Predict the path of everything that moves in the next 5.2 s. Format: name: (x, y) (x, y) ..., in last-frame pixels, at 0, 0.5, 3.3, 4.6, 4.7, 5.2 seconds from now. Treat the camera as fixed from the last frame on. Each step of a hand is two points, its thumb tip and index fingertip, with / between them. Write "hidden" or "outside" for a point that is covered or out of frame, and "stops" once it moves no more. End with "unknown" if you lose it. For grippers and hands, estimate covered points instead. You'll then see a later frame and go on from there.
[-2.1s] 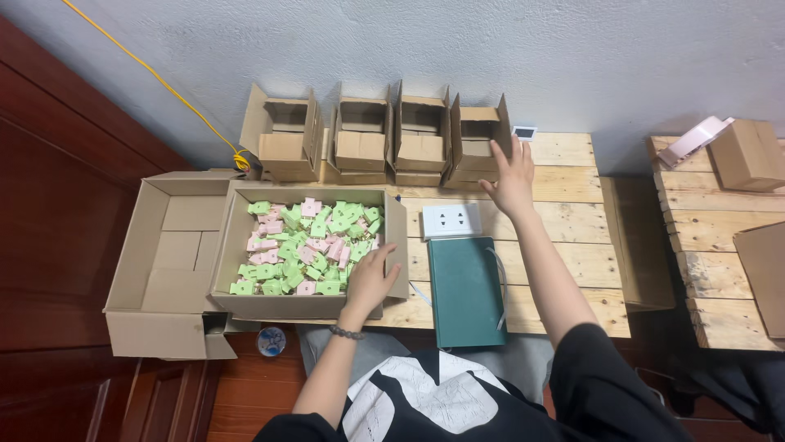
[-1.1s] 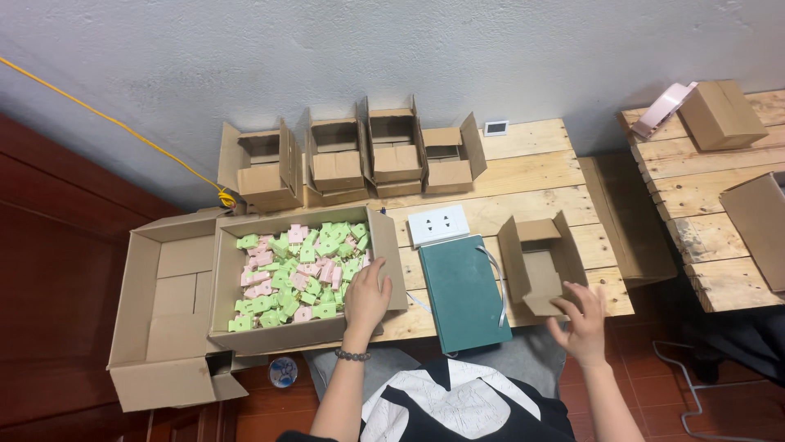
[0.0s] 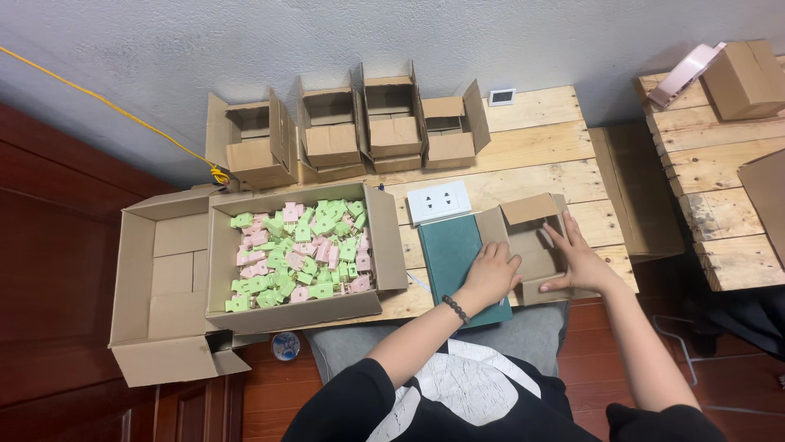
green plastic plug: hidden hidden hidden (453, 297) (457, 309) (458, 328)
left hand: (524, 277)/(516, 259) (515, 214)/(526, 195) (555, 435)/(585, 436) (430, 313)/(434, 289) (436, 325)/(439, 300) (440, 342)/(440, 313)
right hand: (536, 294)/(541, 226) (536, 291)/(537, 244) (479, 426)/(449, 404) (461, 310)/(473, 258) (469, 318)/(476, 279) (472, 343)/(473, 309)

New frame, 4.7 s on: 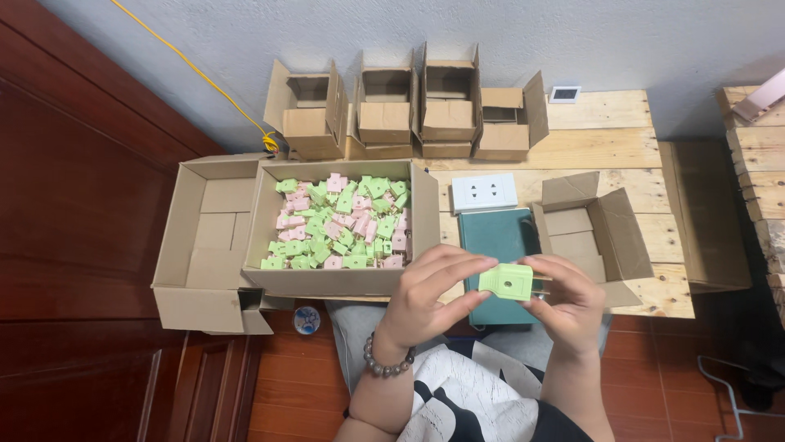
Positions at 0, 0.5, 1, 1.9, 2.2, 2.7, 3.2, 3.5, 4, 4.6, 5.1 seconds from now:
green plastic plug: (508, 281) (509, 298) (511, 311) (525, 336) (525, 329) (523, 305) (511, 282) (503, 277) (506, 283) (496, 282) (495, 293)
left hand: (487, 290)/(495, 262) (490, 304)/(495, 275) (498, 305)/(507, 284) (537, 361)/(534, 316) (534, 348)/(522, 311) (521, 333)/(512, 287) (502, 288)/(510, 266) (499, 293)/(491, 261) (506, 302)/(499, 263) (506, 296)/(500, 259) (505, 313)/(496, 270)
right hand: (516, 297)/(529, 257) (519, 317)/(523, 284) (511, 330)/(525, 298) (525, 347)/(535, 303) (527, 334)/(538, 282) (545, 320)/(533, 299) (517, 308)/(522, 287) (518, 288)/(522, 262) (518, 290)/(522, 269) (515, 294)/(522, 259) (512, 312)/(516, 282)

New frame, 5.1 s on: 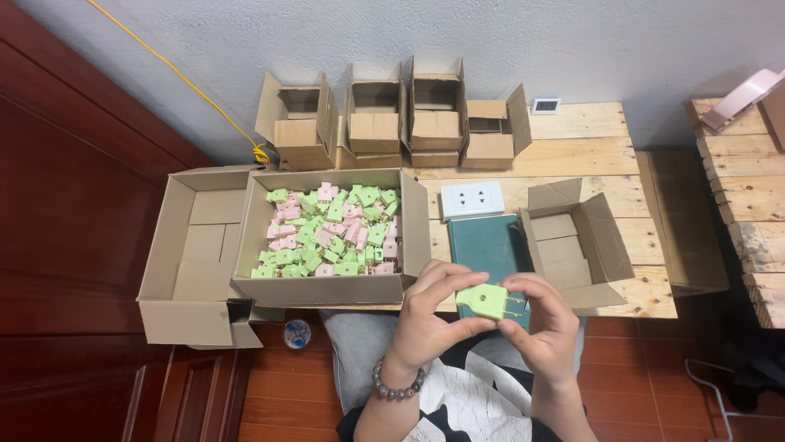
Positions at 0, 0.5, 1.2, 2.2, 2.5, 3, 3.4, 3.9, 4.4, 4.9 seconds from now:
green plastic plug: (485, 300) (507, 316) (510, 335) (425, 288) (396, 283) (441, 246) (451, 242) (462, 238) (473, 233) hidden
white power socket: (472, 199) (472, 199) (472, 199) (470, 206) (469, 195) (467, 254) (467, 247) (464, 251) stops
left hand: (495, 320)/(485, 276) (502, 329)/(501, 296) (518, 352)/(513, 315) (433, 308)/(413, 277) (403, 302)/(384, 275) (445, 258)/(441, 231) (457, 250)/(455, 246) (453, 260)/(452, 253) (475, 245)/(473, 228) (486, 253)/(488, 253)
right hand: (501, 319)/(505, 289) (514, 339)/(519, 302) (505, 349)/(498, 301) (467, 222)/(465, 182) (469, 216)/(460, 179) (465, 277)/(454, 236) (463, 266)/(486, 225) (462, 269)/(487, 230) (465, 269)/(492, 232) (467, 269)/(492, 234)

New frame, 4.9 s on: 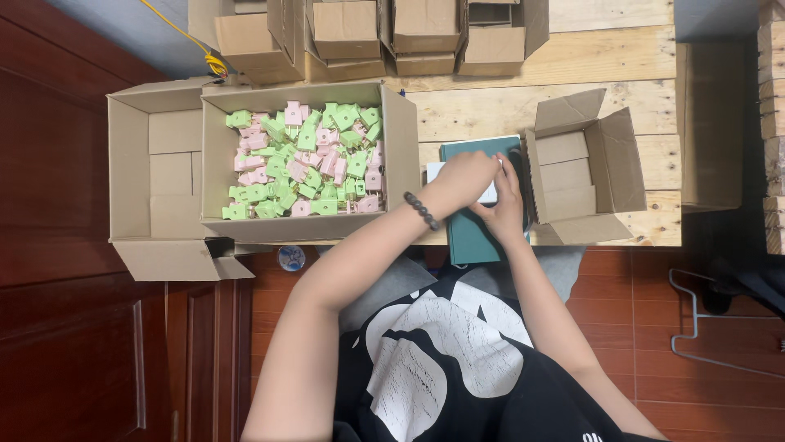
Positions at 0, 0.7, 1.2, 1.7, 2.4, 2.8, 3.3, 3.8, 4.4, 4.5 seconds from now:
green plastic plug: hidden hidden hidden (488, 190) hidden hidden hidden (468, 170) (491, 215) (525, 195)
left hand: (484, 180)/(487, 180) (478, 187)/(480, 167) (479, 173)/(484, 173) (484, 189)/(489, 173) (471, 184)/(480, 181) (493, 166)/(483, 177) (482, 185)/(483, 170) (483, 189)/(474, 161) (478, 229)/(477, 213) (484, 228)/(486, 212)
right hand: (463, 198)/(493, 157) (462, 200)/(493, 158) (461, 197)/(493, 154) (461, 200)/(492, 157) (462, 198)/(493, 154) (462, 197)/(492, 156) (462, 199)/(493, 158) (461, 201)/(493, 159) (481, 225)/(482, 212) (515, 205)/(516, 191)

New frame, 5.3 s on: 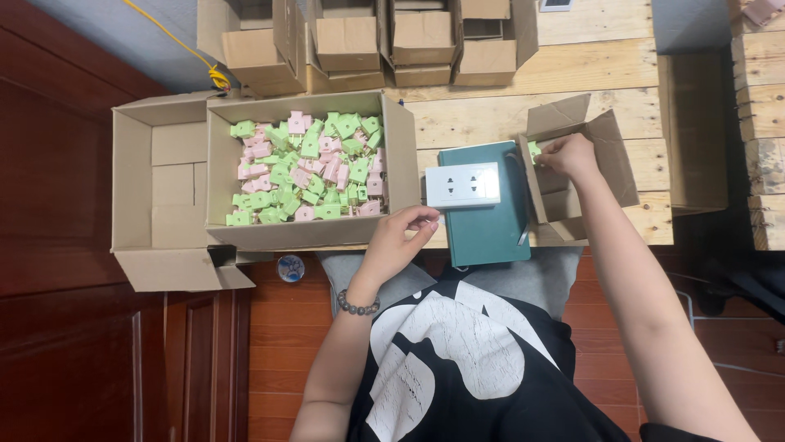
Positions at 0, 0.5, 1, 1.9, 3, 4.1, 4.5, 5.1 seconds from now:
left hand: (435, 225)/(437, 213) (333, 170)/(334, 162) (348, 134)/(331, 127) (475, 274)/(482, 242) (486, 278)/(491, 248) (481, 265)/(489, 249) (490, 276)/(503, 258) (488, 273)/(502, 233)
right hand: (536, 159)/(540, 154) (555, 190)/(555, 188) (575, 265)/(572, 261) (504, 284)/(519, 256) (512, 281)/(521, 252) (510, 270)/(523, 256) (513, 255)/(509, 231) (475, 273)/(507, 246)

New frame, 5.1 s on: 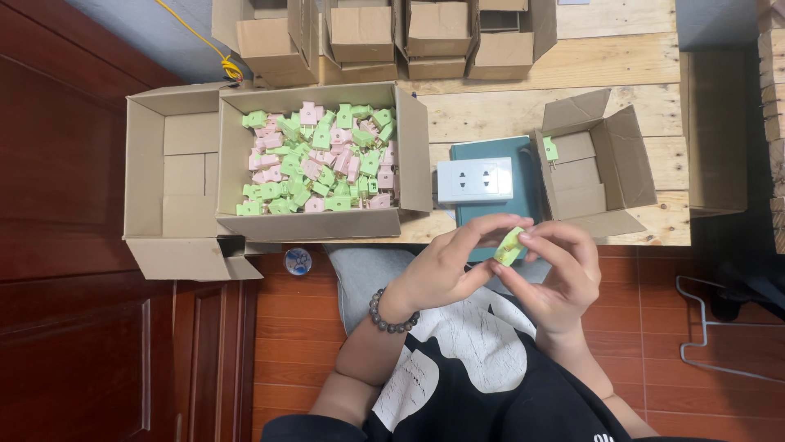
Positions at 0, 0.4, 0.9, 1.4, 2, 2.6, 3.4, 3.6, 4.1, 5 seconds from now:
green plastic plug: (510, 246) (507, 252) (509, 251) (507, 251) (503, 252) (513, 252) (461, 165) (466, 171) (474, 170) (489, 168)
left hand: (504, 260)/(521, 217) (489, 257)/(495, 226) (490, 263)/(490, 224) (503, 266)/(509, 244) (484, 254)/(487, 242) (505, 265)/(511, 243) (464, 179)/(468, 155) (459, 176)/(463, 165) (465, 175)/(467, 178) (487, 175)/(496, 167)
right hand: (490, 260)/(524, 233) (508, 272)/(534, 241) (509, 267)/(534, 237) (504, 257)/(518, 226) (509, 270)/(525, 250) (526, 254)/(505, 217) (482, 208)/(482, 186) (482, 210)/(481, 187) (488, 214)/(483, 189) (484, 218)/(478, 191)

